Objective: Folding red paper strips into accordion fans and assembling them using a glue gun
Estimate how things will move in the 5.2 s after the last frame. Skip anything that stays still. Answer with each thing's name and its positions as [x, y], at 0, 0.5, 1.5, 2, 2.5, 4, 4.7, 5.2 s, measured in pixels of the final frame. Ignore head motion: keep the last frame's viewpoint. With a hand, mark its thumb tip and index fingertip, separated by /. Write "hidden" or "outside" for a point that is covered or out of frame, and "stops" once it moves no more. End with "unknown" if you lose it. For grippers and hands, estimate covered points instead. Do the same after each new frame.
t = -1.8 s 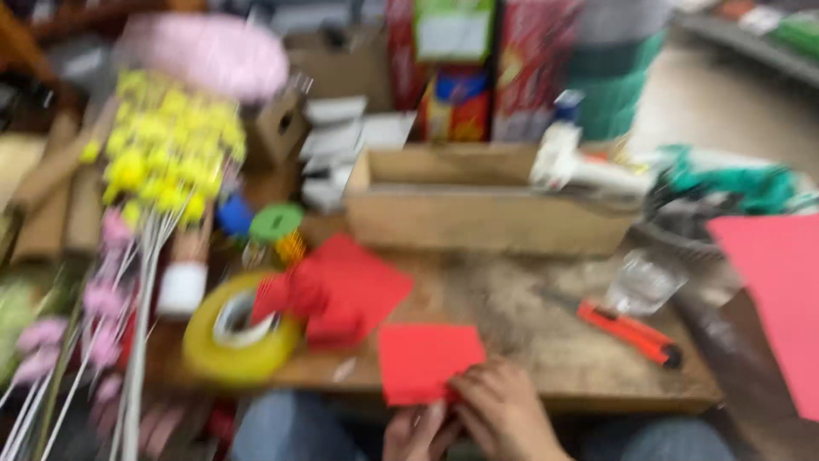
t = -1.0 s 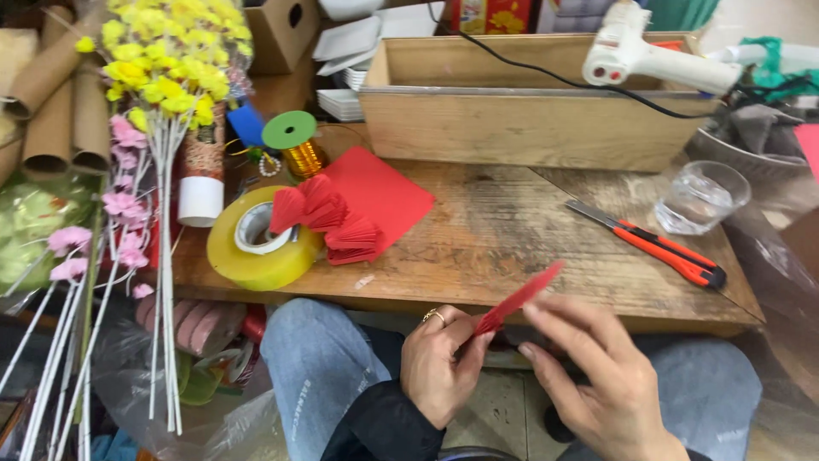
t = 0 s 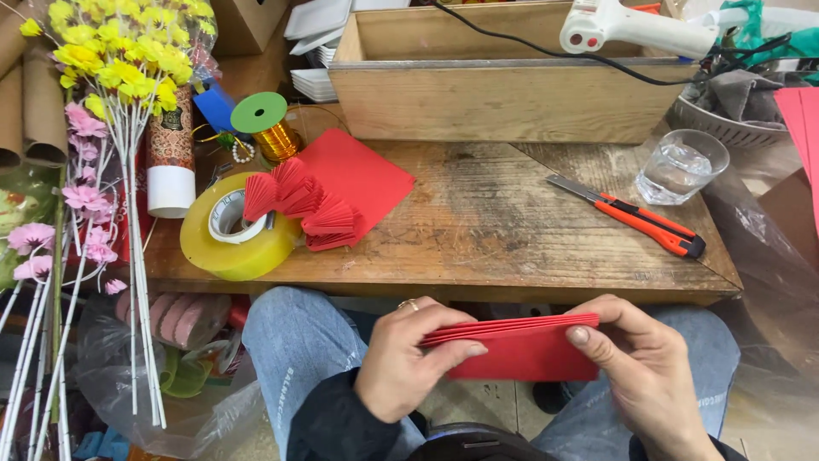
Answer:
partly pleated red paper sheet: [514, 346] [496, 371] [503, 316] [497, 339] [510, 346] [507, 333] [508, 326] [480, 290]
left hand: [484, 347]/[475, 325] [479, 341]/[470, 326] [461, 325]/[453, 325] [465, 333]/[454, 330] [397, 293]/[401, 284] [405, 327]/[391, 316] [447, 348]/[433, 326] [444, 307]/[440, 304]
right hand: [571, 332]/[568, 329] [566, 332]/[564, 330] [549, 339]/[549, 319] [547, 341]/[546, 334] [566, 328]/[564, 321] [561, 327]/[561, 320] [559, 334]/[560, 328] [560, 333]/[570, 289]

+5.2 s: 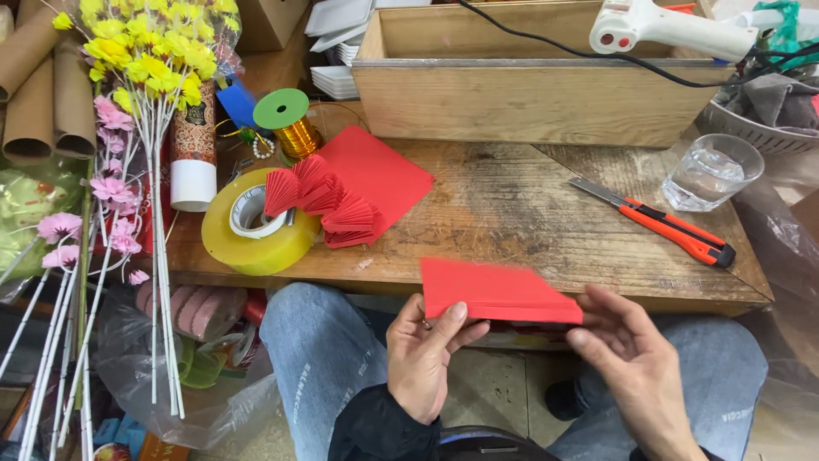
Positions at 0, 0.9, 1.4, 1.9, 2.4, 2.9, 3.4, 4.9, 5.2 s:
partly pleated red paper sheet: [496, 293] [507, 297] [503, 286] [479, 203] [496, 223] [493, 226] [492, 223] [555, 398] [556, 402]
left hand: [459, 309]/[456, 306] [482, 332]/[470, 314] [485, 321]/[471, 303] [486, 258]/[496, 252] [465, 257]/[479, 251] [473, 256]/[476, 256] [469, 250]/[470, 251] [546, 336]/[561, 326] [548, 335]/[560, 327]
right hand: [576, 339]/[587, 295] [565, 342]/[564, 339] [555, 334]/[555, 330] [544, 282]/[539, 258] [523, 262]/[520, 253] [516, 255]/[518, 254] [515, 248]/[516, 246] [562, 324]/[543, 294] [562, 325]/[543, 296]

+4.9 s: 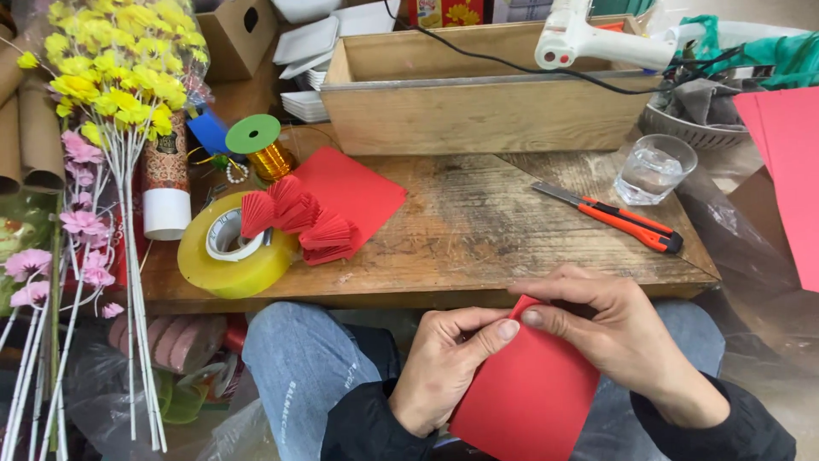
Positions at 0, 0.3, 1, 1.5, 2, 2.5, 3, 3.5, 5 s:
partly pleated red paper sheet: [527, 384] [529, 388] [537, 383] [546, 373] [558, 352] [561, 340] [555, 335] [522, 387] [515, 356]
left hand: [514, 327]/[528, 317] [516, 326]/[527, 318] [515, 332]/[533, 329] [512, 337]/[523, 329] [498, 340]/[502, 338] [483, 342]/[487, 329] [478, 348]/[475, 320] [510, 324]/[520, 321] [500, 331]/[502, 326]
right hand: [528, 314]/[510, 289] [528, 315]/[510, 291] [540, 289]/[536, 299] [551, 281]/[547, 289] [579, 268]/[578, 268] [604, 262]/[602, 260] [603, 259]/[601, 256] [529, 331]/[518, 306] [521, 314]/[517, 307]

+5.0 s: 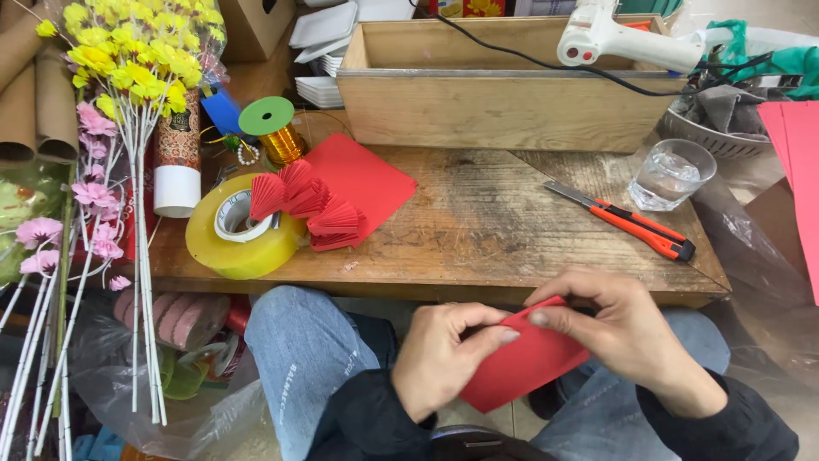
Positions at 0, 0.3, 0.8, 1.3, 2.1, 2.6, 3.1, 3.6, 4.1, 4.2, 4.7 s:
partly pleated red paper sheet: [525, 356] [511, 334] [484, 290] [483, 270] [484, 272] [485, 280] [503, 246] [512, 293] [516, 315] [516, 317] [524, 326]
left hand: [511, 330]/[513, 325] [490, 321]/[490, 315] [470, 263]/[468, 265] [458, 238]/[463, 238] [449, 247]/[462, 247] [449, 264]/[457, 253] [518, 308]/[506, 266] [482, 267]/[485, 250] [480, 291]/[481, 274] [481, 293]/[482, 278] [477, 301]/[479, 279]
right hand: [533, 314]/[530, 307] [528, 317]/[523, 306] [506, 260]/[500, 259] [494, 238]/[491, 232] [508, 250]/[489, 241] [509, 246]/[503, 226] [510, 262]/[510, 247] [543, 268]/[527, 249] [562, 284]/[558, 265] [562, 285]/[558, 266] [576, 288]/[575, 270]

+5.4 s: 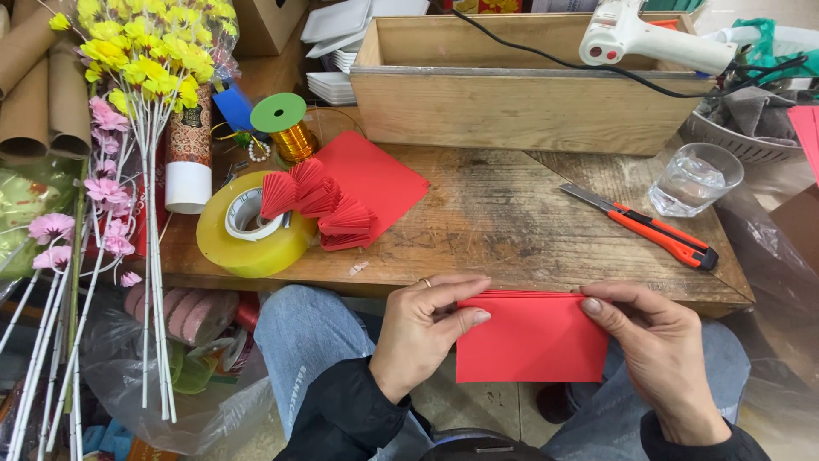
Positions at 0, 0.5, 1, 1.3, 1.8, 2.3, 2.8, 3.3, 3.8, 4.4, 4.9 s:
partly pleated red paper sheet: [531, 337] [531, 338] [531, 343] [531, 343] [530, 351] [524, 365] [530, 343] [538, 365] [528, 384] [532, 392] [561, 371]
left hand: [488, 315]/[487, 284] [485, 310]/[485, 291] [479, 305]/[482, 292] [478, 302]/[483, 294] [483, 313]/[485, 295] [494, 325]/[476, 318] [480, 336]/[482, 302] [527, 338]/[528, 334] [536, 332]/[531, 343] [538, 336]/[525, 355] [504, 347]/[507, 350]
right hand: [589, 306]/[590, 289] [588, 309]/[589, 294] [588, 312]/[590, 297] [589, 313]/[591, 298] [555, 330]/[551, 295] [505, 342]/[509, 335] [559, 339]/[565, 327] [567, 321]/[568, 306] [549, 330]/[545, 317] [557, 316]/[535, 321] [598, 299]/[596, 304]

